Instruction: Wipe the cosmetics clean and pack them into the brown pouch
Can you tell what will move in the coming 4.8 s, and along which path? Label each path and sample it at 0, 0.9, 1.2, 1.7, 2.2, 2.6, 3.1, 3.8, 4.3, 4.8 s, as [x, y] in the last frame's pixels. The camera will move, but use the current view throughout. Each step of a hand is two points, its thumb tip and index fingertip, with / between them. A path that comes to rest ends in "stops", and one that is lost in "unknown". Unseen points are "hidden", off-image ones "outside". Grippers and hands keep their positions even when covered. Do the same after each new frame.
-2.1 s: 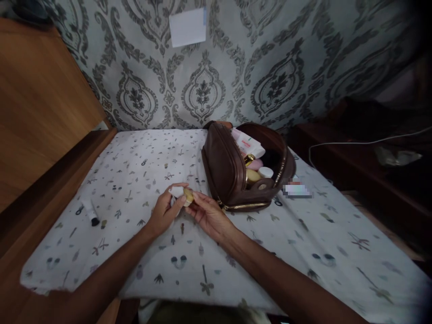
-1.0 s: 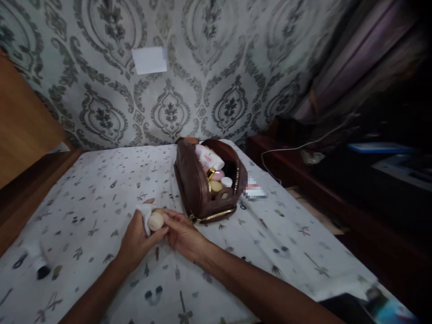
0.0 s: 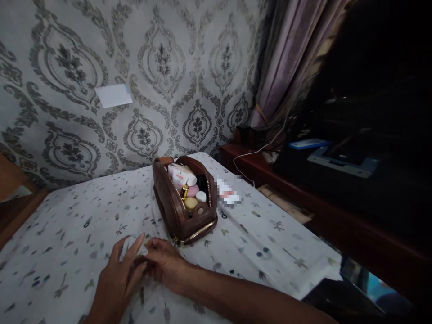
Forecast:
small round yellow jar: [142, 248] [143, 244] [140, 254] [199, 189] [192, 186] stops
white wet wipe: [133, 247] [134, 257] [123, 269] [137, 273] [140, 275] [141, 275] [140, 274] [133, 267] [133, 260] hidden
left hand: [138, 259]/[142, 237] [136, 260]/[142, 238] [138, 263]/[139, 242] [147, 272]/[150, 249] [148, 276]/[152, 251] [150, 276]/[152, 252] [149, 276]/[152, 252] [146, 259]/[147, 262] [130, 263]/[141, 252] outside
right hand: [141, 247]/[146, 251] [135, 257]/[147, 243] [128, 272]/[140, 249] [196, 197]/[194, 182] [195, 192]/[196, 189] [191, 193]/[193, 189] [196, 190]/[198, 193] [191, 239]/[185, 230] [184, 260]/[174, 257] [156, 283]/[148, 290]

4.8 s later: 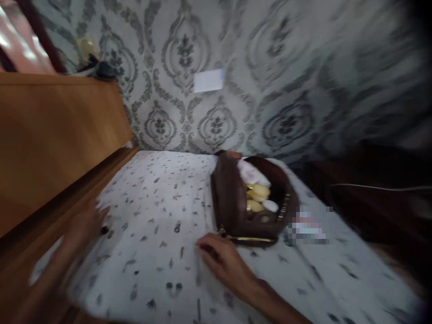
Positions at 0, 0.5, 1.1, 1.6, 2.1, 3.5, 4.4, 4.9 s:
white wet wipe: hidden hidden [189, 214] [172, 205] [189, 221] [184, 211] [188, 217] [184, 212]
white tube with black cap: [102, 223] [148, 216] [202, 208] [194, 217] [213, 219] [202, 225] [193, 252] [193, 230]
right hand: [201, 250]/[194, 251] [192, 233]/[181, 213] [201, 237]/[194, 206] [203, 234]/[197, 217] [205, 225]/[198, 221] [198, 226]/[198, 225] [191, 239]/[191, 254] [190, 240]/[188, 237]

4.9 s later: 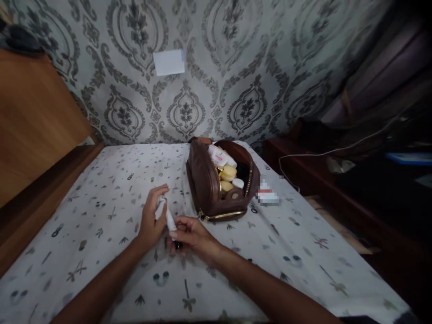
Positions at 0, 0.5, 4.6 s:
white wet wipe: [160, 207] [179, 208] [127, 206]
white tube with black cap: [170, 223] [177, 200] hidden
left hand: [165, 201]/[170, 192] [183, 227]/[199, 220] [206, 144]/[198, 140]
right hand: [169, 234]/[168, 231] [171, 233]/[172, 227] [227, 135]/[218, 141]

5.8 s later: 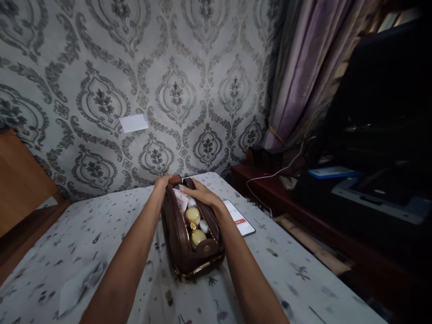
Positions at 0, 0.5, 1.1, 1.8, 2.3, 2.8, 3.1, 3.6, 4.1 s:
right hand: [179, 189]/[179, 182] [180, 188]/[180, 182] [180, 188]/[179, 181] [181, 202]/[178, 189] [182, 200]/[178, 195] [185, 198]/[181, 194] [187, 195]/[182, 188] [199, 198]/[193, 191] [192, 242]/[199, 209]

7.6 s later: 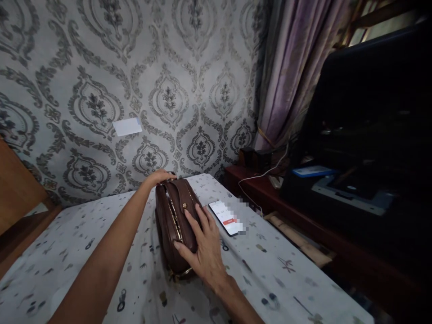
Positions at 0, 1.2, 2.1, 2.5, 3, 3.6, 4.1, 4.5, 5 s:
left hand: [175, 173]/[173, 173] [178, 166]/[177, 166] [166, 175]/[165, 175] [167, 178]/[166, 177] [169, 181]/[168, 180] [169, 186]/[169, 183] [167, 184]/[167, 182] [166, 183]/[166, 181] [164, 176]/[162, 173]
right hand: [177, 240]/[185, 212] [177, 242]/[185, 212] [178, 240]/[186, 212] [180, 239]/[186, 213] [182, 239]/[182, 218] [184, 237]/[181, 218] [180, 237]/[178, 219] [179, 237]/[174, 217] [178, 237]/[174, 219]

